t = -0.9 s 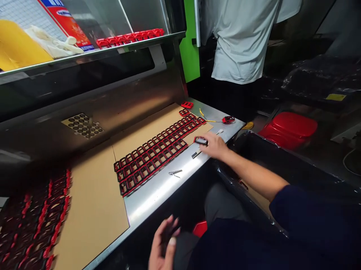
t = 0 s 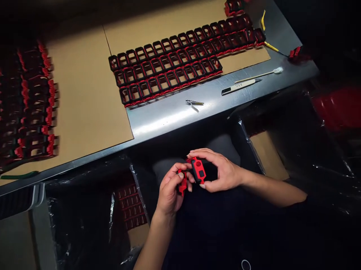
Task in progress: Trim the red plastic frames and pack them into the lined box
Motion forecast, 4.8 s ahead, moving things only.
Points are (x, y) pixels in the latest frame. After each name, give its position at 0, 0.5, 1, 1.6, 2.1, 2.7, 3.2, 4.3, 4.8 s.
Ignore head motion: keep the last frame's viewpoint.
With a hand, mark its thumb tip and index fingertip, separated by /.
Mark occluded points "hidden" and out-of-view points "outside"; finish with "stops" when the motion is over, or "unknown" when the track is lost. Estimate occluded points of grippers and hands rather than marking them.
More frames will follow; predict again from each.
red and black plastic frame: (199, 170) (197, 176) (197, 176) (197, 177) (196, 179) (198, 180) (193, 175) (193, 178) (196, 178)
red and black plastic frame: (182, 182) (185, 189) (187, 185) (185, 188) (184, 185) (188, 186) (181, 186) (184, 188) (187, 189)
left hand: (186, 172)/(186, 169) (190, 173)/(190, 173) (186, 166)/(192, 169) (192, 179)/(191, 169) (197, 185)/(189, 171) (196, 185)/(192, 169) (191, 181)/(184, 166) (200, 188)/(183, 166) (201, 188)/(191, 166)
right hand: (204, 183)/(189, 157) (202, 188)/(186, 162) (201, 191)/(188, 163) (202, 188)/(186, 162) (205, 187)/(193, 163) (198, 167)/(205, 178) (199, 185)/(199, 185) (203, 178)/(196, 174) (200, 174)/(197, 173)

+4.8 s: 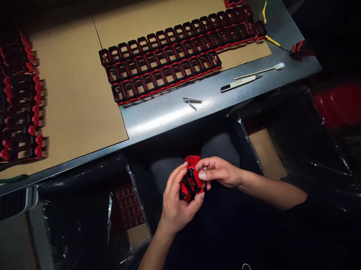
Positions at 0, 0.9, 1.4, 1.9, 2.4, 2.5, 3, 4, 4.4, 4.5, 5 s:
left hand: (199, 189)/(188, 168) (202, 193)/(178, 164) (198, 187)/(193, 174) (193, 185)/(194, 174) (182, 177)/(186, 170) (189, 184)/(184, 169) (196, 185)/(183, 167) (191, 181)/(190, 167) (192, 181)/(191, 169) stops
right hand: (198, 176)/(195, 174) (199, 183)/(197, 178) (198, 188)/(195, 183) (198, 192)/(196, 188) (199, 189)/(199, 187) (198, 186)/(200, 186) (198, 190)/(196, 184) (198, 187)/(193, 179) (200, 183)/(192, 178) (201, 183)/(193, 178) (199, 182)/(196, 178)

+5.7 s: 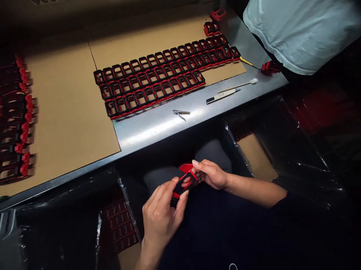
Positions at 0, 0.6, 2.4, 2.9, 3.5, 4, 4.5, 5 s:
red and black plastic frame: hidden hidden hidden hidden (174, 163) (186, 178) (187, 185) (188, 188)
left hand: (183, 190)/(179, 179) (181, 189)/(178, 178) (30, 51)/(12, 45) unknown

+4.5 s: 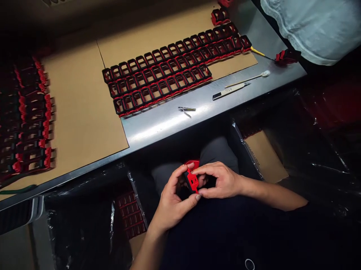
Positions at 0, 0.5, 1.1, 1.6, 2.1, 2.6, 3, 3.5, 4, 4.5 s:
left hand: (198, 193)/(189, 166) (199, 195)/(189, 168) (198, 199)/(189, 169) (194, 191)/(186, 169) (199, 189)/(183, 165) (192, 186)/(183, 166) (192, 186)/(187, 164) (193, 188)/(174, 165) (193, 188)/(177, 182) (199, 192)/(179, 166)
right hand: (199, 194)/(190, 176) (198, 186)/(192, 178) (201, 176)/(194, 177) (197, 187)/(195, 186) (197, 183)/(194, 184) (199, 175)/(195, 174) (196, 176)/(191, 172) (195, 182)/(195, 181) (202, 186)/(200, 182) (205, 177)/(196, 176)

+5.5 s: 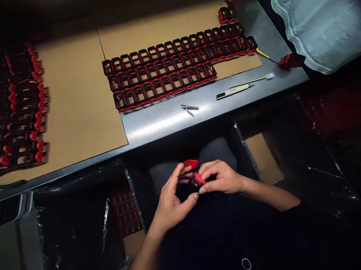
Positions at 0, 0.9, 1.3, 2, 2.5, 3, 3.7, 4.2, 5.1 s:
red and black plastic frame: (197, 181) (188, 184) (189, 188) (198, 186) (198, 185) (197, 187) (188, 189) (168, 198) (186, 196)
metal nail clippers: (189, 109) (189, 109) (197, 112) (210, 186) (210, 185) (210, 188) (198, 180) (188, 104) (188, 104)
left hand: (195, 191)/(183, 163) (191, 188)/(181, 167) (193, 192)/(182, 172) (204, 198)/(191, 172) (203, 197)/(190, 171) (207, 205)/(192, 174) (197, 198)/(180, 179) (182, 208)/(152, 181) (191, 197)/(174, 192)
right hand: (198, 195)/(198, 188) (198, 144)/(192, 140) (195, 117)/(195, 113) (211, 201)/(212, 194) (210, 201)/(212, 194) (210, 202)/(209, 197) (205, 185)/(204, 185) (188, 111)/(189, 109) (188, 193)/(185, 194)

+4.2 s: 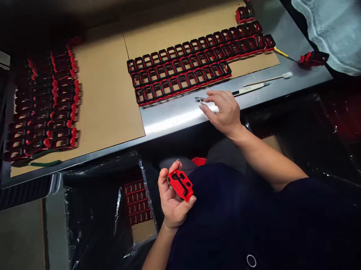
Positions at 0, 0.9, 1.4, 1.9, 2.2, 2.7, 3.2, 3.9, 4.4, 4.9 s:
red and black plastic frame: (181, 185) (197, 186) (198, 187) (199, 190) (201, 189) (199, 182) (196, 180) (197, 177) (196, 175) (182, 183)
left hand: (193, 196)/(167, 169) (200, 189)/(187, 180) (202, 192)/(188, 178) (203, 193)/(190, 180) (205, 194)/(191, 178) (206, 189)/(194, 165) (206, 191)/(189, 166) (203, 186)/(188, 165) (204, 187)/(187, 166) (179, 191)/(173, 192)
right hand: (203, 107)/(203, 105) (199, 183)/(196, 185) (203, 185)/(196, 186) (205, 184)/(197, 186) (204, 185)/(200, 185) (209, 188)/(203, 189) (204, 187)/(197, 180) (204, 184)/(195, 174) (203, 181)/(193, 171) (187, 186)/(182, 173)

